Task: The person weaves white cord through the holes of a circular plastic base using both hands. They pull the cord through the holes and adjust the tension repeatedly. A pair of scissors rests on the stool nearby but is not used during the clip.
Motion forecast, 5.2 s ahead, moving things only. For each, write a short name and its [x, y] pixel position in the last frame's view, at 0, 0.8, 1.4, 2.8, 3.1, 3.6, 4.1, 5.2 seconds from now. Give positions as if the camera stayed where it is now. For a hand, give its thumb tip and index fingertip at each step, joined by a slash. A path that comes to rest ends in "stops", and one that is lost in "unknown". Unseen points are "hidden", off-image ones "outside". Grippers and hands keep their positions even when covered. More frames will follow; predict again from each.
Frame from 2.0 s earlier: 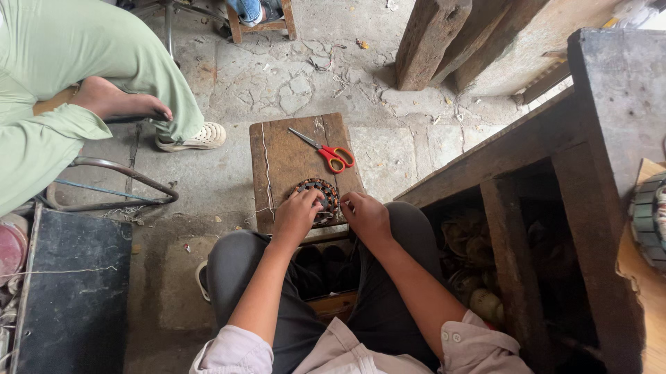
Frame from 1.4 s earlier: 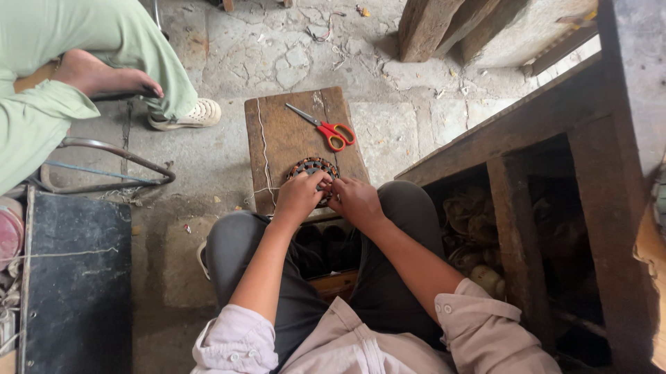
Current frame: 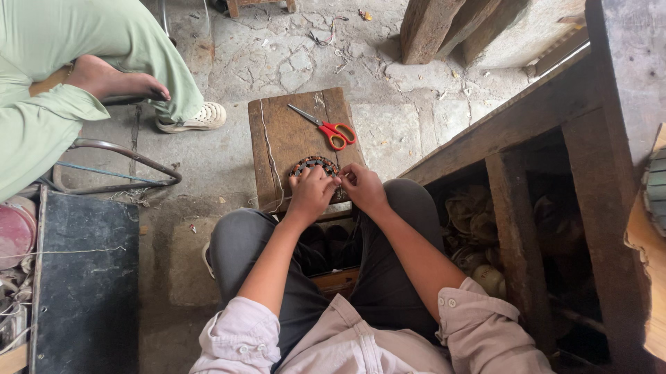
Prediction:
white cord: [278, 185] [210, 164] [213, 165] [230, 165] [258, 180] [262, 184] [267, 190] [269, 161]
left hand: [337, 183]/[331, 187] [192, 163]/[194, 149] [194, 152]/[192, 139] [223, 157]/[196, 155] [257, 157]/[215, 148] [320, 189]/[297, 138] [337, 189]/[337, 168] [253, 138]/[270, 144]
right hand: [339, 177]/[343, 174] [409, 133]/[403, 153] [353, 157]/[371, 118] [336, 192]/[338, 189] [337, 184]/[344, 186] [335, 199]/[343, 190] [340, 173]/[338, 191] [394, 136]/[394, 161]

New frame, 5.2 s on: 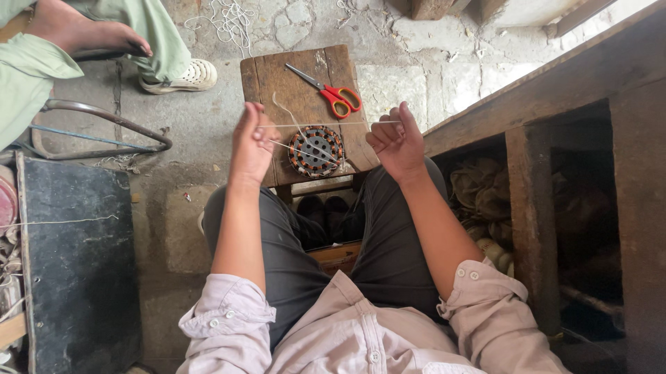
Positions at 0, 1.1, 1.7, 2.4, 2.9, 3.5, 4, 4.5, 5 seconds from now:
white cord: [265, 129] [230, 140] [257, 124] [267, 130] [263, 132] stops
left hand: [247, 103]/[266, 109] [209, 115]/[183, 107] [255, 112]/[226, 99] [257, 118]/[244, 100] [334, 164]/[329, 157] [331, 169]/[328, 163] [329, 171]/[325, 164] [335, 167]/[333, 163] [325, 149]/[326, 145]
right hand: [403, 103]/[402, 131] [352, 135]/[353, 130] [335, 164]/[339, 162] [337, 175]/[342, 166] [345, 147]/[351, 144] [341, 168]/[347, 162] [342, 164]/[344, 158] [344, 156]/[346, 149] [339, 166]/[342, 161]

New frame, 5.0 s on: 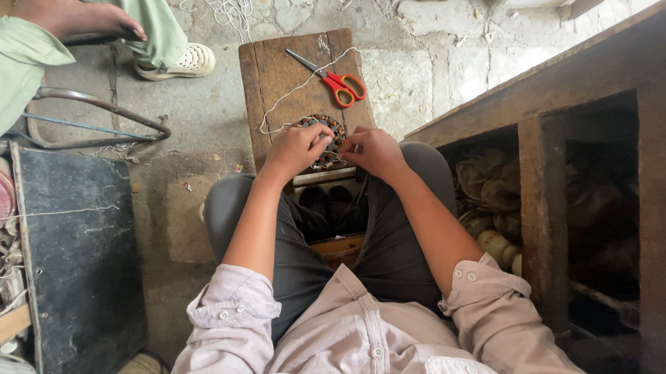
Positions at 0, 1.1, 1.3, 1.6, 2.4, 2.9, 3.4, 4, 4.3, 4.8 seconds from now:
white cord: [262, 126] [283, 125] [253, 132] [244, 103] [215, 123] [211, 109] [241, 104] [284, 98] [302, 97] [316, 126]
left hand: [328, 140]/[329, 135] [259, 101]/[274, 136] [212, 96]/[240, 137] [176, 104]/[210, 95] [169, 106]/[168, 85] [173, 102]/[176, 83] [253, 117]/[233, 112] [297, 116]/[291, 96] [310, 130]/[308, 113] [321, 121]/[316, 124]
right hand: [342, 157]/[345, 151] [338, 143]/[338, 144] [332, 149]/[332, 158] [333, 149]/[328, 139] [389, 104]/[386, 122] [371, 107]/[390, 85] [340, 156]/[344, 154] [338, 161]/[340, 157] [338, 143]/[349, 151] [393, 113]/[372, 148]

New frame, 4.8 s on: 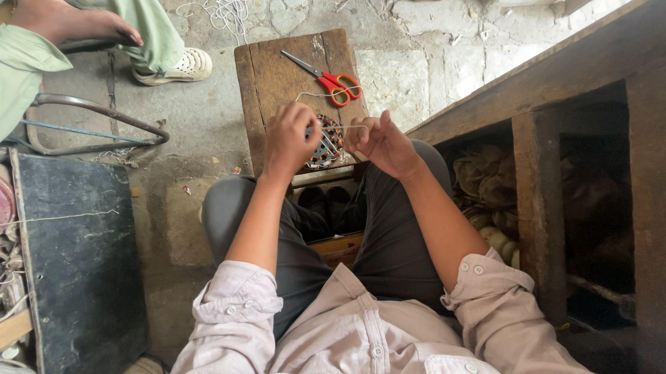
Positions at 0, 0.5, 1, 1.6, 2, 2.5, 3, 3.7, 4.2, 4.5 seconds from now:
white cord: [312, 126] [239, 111] [234, 107] [213, 111] [248, 117] stops
left hand: [318, 121]/[313, 124] [213, 96]/[233, 98] [192, 98]/[211, 112] [200, 108]/[191, 108] [245, 113]/[209, 98] [302, 155]/[292, 143] outside outside unknown
right hand: [388, 111]/[368, 146] [415, 93]/[407, 118] [431, 87]/[423, 108] [372, 103]/[363, 95] [351, 121]/[348, 116] [342, 132]/[341, 126] [337, 130]/[336, 125] [334, 131]/[333, 126] stops

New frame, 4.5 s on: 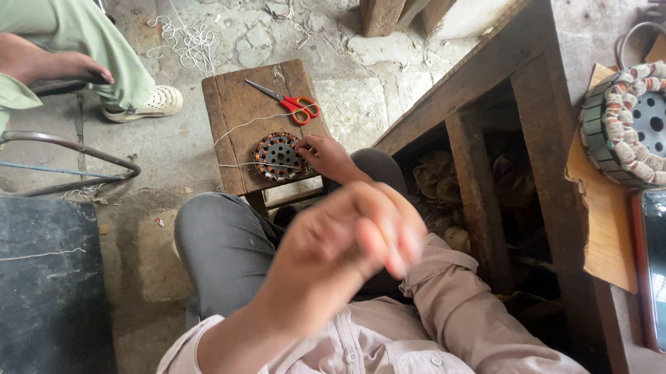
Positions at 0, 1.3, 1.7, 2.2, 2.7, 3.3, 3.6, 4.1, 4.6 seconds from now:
left hand: [359, 241]/[367, 243] [288, 178]/[259, 152] [292, 181]/[266, 164] [290, 179]/[269, 163] [290, 176]/[270, 159] stops
right hand: [300, 151]/[298, 147] [317, 192]/[311, 161] [319, 180]/[312, 170] [314, 172]/[314, 171] [311, 166]/[313, 165] stops

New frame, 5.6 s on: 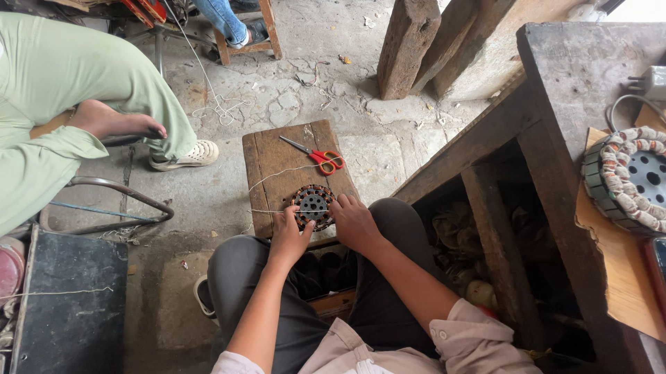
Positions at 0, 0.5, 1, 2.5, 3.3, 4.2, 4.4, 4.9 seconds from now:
white cord: [252, 188] [251, 189] [251, 189] [250, 189] [280, 189] [286, 205] stops
left hand: [314, 224]/[296, 206] [313, 225]/[295, 207] [313, 225]/[295, 207] [312, 226]/[295, 208] [324, 221]/[321, 210] [277, 199]/[288, 196] [275, 198]/[288, 196] [267, 198]/[280, 196]
right hand: [335, 218]/[334, 213] [334, 218]/[334, 216] [334, 220]/[335, 212] [323, 231]/[339, 228] [319, 240]/[318, 240] [326, 223]/[328, 224] [329, 214]/[331, 225] [343, 218]/[341, 236]

